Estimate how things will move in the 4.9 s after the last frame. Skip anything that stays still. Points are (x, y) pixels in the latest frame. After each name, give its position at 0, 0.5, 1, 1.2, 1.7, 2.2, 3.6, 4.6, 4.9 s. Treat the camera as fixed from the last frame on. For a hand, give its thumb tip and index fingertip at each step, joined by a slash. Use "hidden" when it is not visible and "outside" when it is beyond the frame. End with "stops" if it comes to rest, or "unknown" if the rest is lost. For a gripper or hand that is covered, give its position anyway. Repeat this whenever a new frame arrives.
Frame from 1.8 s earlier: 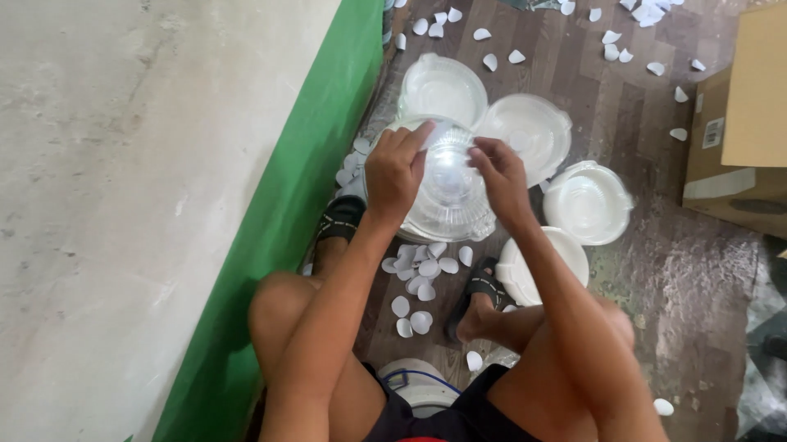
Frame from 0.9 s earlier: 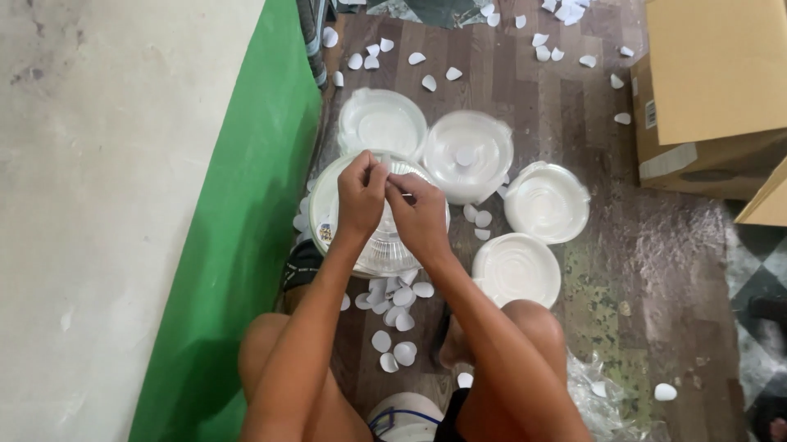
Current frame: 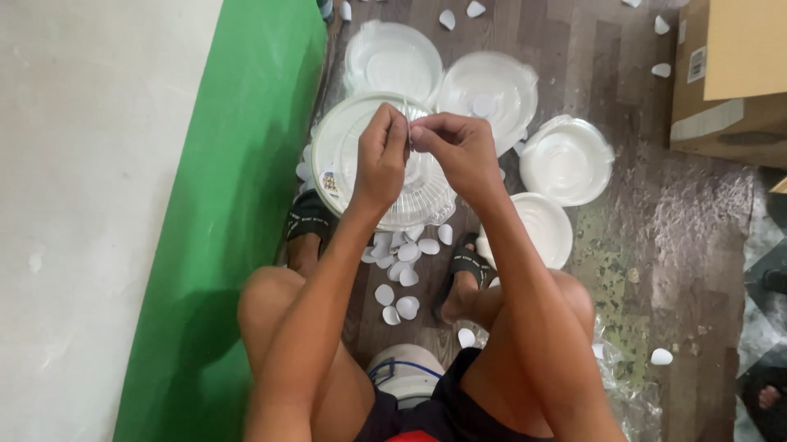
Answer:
round Happy New Year sticker: (406, 120) (398, 127) (367, 123) (362, 116) (364, 115) (390, 108) (359, 131) (363, 131) (367, 136)
left hand: (399, 113)/(408, 141) (399, 134)/(402, 149) (375, 139)/(374, 151) (366, 129)/(367, 145) (365, 124)/(371, 144) (389, 117)/(394, 139) (358, 137)/(369, 163) (364, 143)/(366, 167) (367, 145)/(366, 171)
right hand: (405, 129)/(406, 123) (400, 129)/(402, 123) (376, 137)/(374, 127) (369, 135)/(367, 124) (368, 133)/(367, 122) (395, 121)/(396, 114) (362, 142)/(361, 132) (376, 149)/(377, 147) (379, 154)/(379, 154)

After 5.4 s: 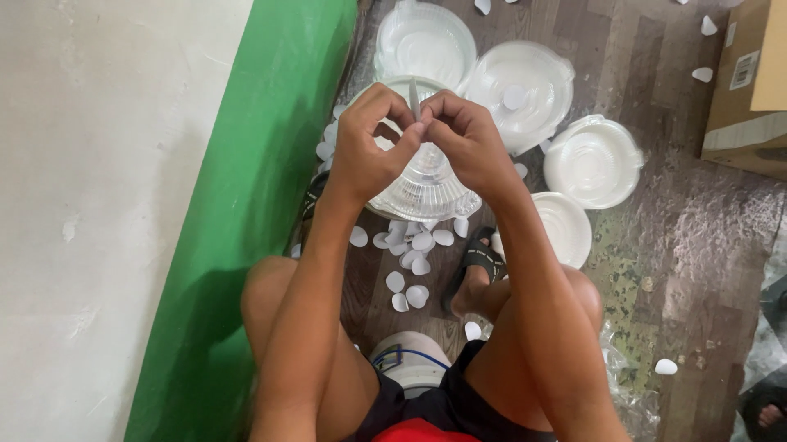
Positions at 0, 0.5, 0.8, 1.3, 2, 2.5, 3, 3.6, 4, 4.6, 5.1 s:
round Happy New Year sticker: (414, 102) (422, 98) (427, 95) (409, 109) (381, 124) (403, 128) (420, 109) (433, 141) (426, 136) (420, 124) (432, 138)
white round sticker backing paper: hidden hidden hidden (428, 109) (390, 128) (442, 114) (450, 120) hidden hidden hidden hidden
left hand: (422, 122)/(409, 131) (429, 117)/(421, 129) (431, 116)/(423, 127) (380, 107)/(384, 118) (349, 84)/(381, 128) (392, 122)/(399, 89) (405, 101)/(407, 95) (409, 107)/(409, 99) (414, 123)/(422, 110) (404, 119)/(409, 106) (417, 130)/(419, 128)
right hand: (428, 122)/(421, 128) (433, 118)/(428, 126) (438, 117)/(435, 125) (450, 112)/(448, 123) (411, 136)/(412, 136) (443, 118)/(438, 108) (430, 131)/(431, 136) (454, 145)/(447, 146) (439, 145)/(436, 140) (439, 133)/(431, 127) (454, 137)/(458, 117)

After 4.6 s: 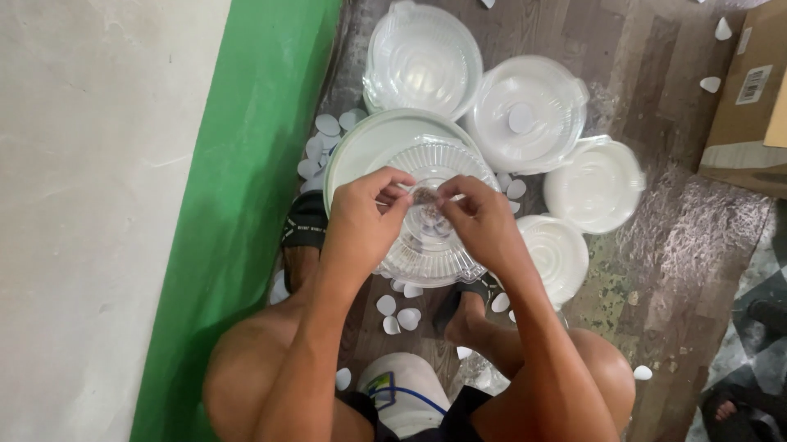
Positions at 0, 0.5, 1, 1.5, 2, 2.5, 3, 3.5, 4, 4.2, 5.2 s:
round Happy New Year sticker: (424, 196) (437, 208) (438, 210) (436, 207) (438, 206) (434, 209) (434, 209) (433, 207) (433, 207) (435, 206) (428, 208)
left hand: (407, 199)/(414, 183) (420, 201)/(423, 198) (417, 200)/(417, 205) (412, 196)/(414, 205) (417, 198)/(416, 207) (414, 200)/(413, 207) (414, 199)/(396, 166) (363, 195)/(337, 177) (375, 193)/(343, 174) (392, 196)/(369, 190) (383, 194)/(351, 202)
right hand: (446, 206)/(437, 198) (463, 212)/(467, 186) (460, 210)/(462, 192) (455, 208)/(459, 191) (461, 207)/(461, 195) (459, 210)/(460, 200) (456, 210)/(457, 201) (467, 209)/(482, 198) (473, 209)/(492, 193) (478, 214)/(505, 198) (472, 222)/(495, 230)

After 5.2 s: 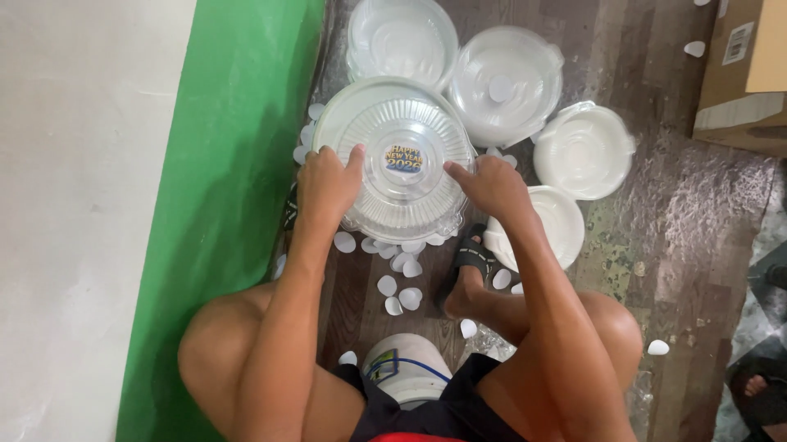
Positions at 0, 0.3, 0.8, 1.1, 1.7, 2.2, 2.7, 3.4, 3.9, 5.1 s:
round Happy New Year sticker: (403, 160) (402, 156) (420, 166) (421, 172) (422, 145) (417, 141) (438, 137) hidden hidden hidden
clear ribbed plastic lid: (403, 165) (403, 165) (415, 174) (414, 177) (418, 154) (412, 152) (425, 145) (508, 144) (515, 151) (461, 166)
stack of clear ribbed plastic lids: (403, 171) (403, 172) (414, 180) (412, 183) (415, 161) (409, 159) (419, 151) (476, 135) (479, 143) (427, 160)
left hand: (359, 146)/(333, 163) (360, 147)/(333, 164) (371, 161)/(343, 168) (365, 172)/(346, 186) (345, 174)/(346, 179) (354, 183)/(344, 187) (357, 158)/(353, 176) (478, 139)/(458, 128) (493, 153)/(472, 129) (441, 156)/(436, 136)
right hand: (443, 167)/(472, 180) (445, 164)/(473, 180) (388, 233)/(399, 164) (391, 248)/(381, 178) (383, 217)/(366, 166) (382, 219)/(368, 152) (385, 215)/(395, 138) (456, 175)/(537, 109) (470, 174)/(541, 110) (436, 171)/(490, 120)

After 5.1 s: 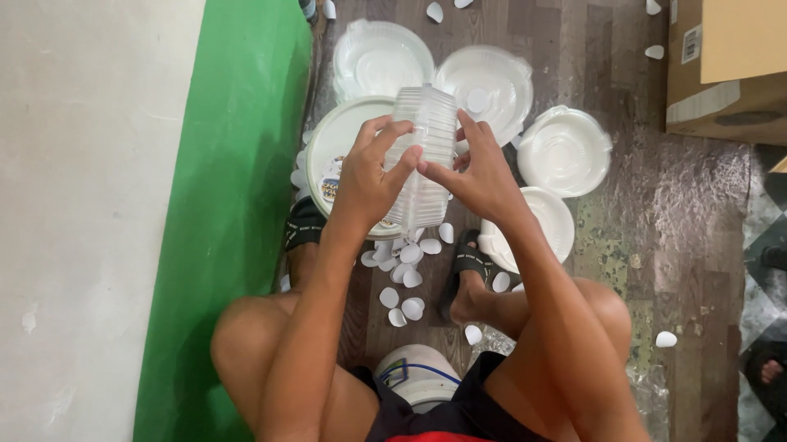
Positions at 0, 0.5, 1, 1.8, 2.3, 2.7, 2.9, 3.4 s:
round Happy New Year sticker: hidden hidden hidden hidden hidden hidden (478, 132) (536, 152)
clear ribbed plastic lid: (439, 156) (421, 158) (413, 157) (388, 161) (397, 153) (445, 148) (476, 135) (539, 149)
stack of clear ribbed plastic lids: (408, 153) (390, 158) (384, 156) (353, 162) (364, 151) (388, 149) (388, 145) (387, 158)
left hand: (419, 146)/(415, 132) (390, 145)/(393, 129) (386, 151)/(383, 135) (365, 155)/(341, 141) (376, 150)/(356, 139) (379, 146)/(347, 92) (351, 136)/(329, 98) (362, 133)/(329, 107)
right hand: (418, 164)/(463, 118) (394, 163)/(440, 114) (400, 168)/(424, 106) (389, 178)/(397, 135) (399, 188)/(407, 139) (448, 170)/(458, 119) (502, 141)/(506, 96) (606, 143)/(590, 98)

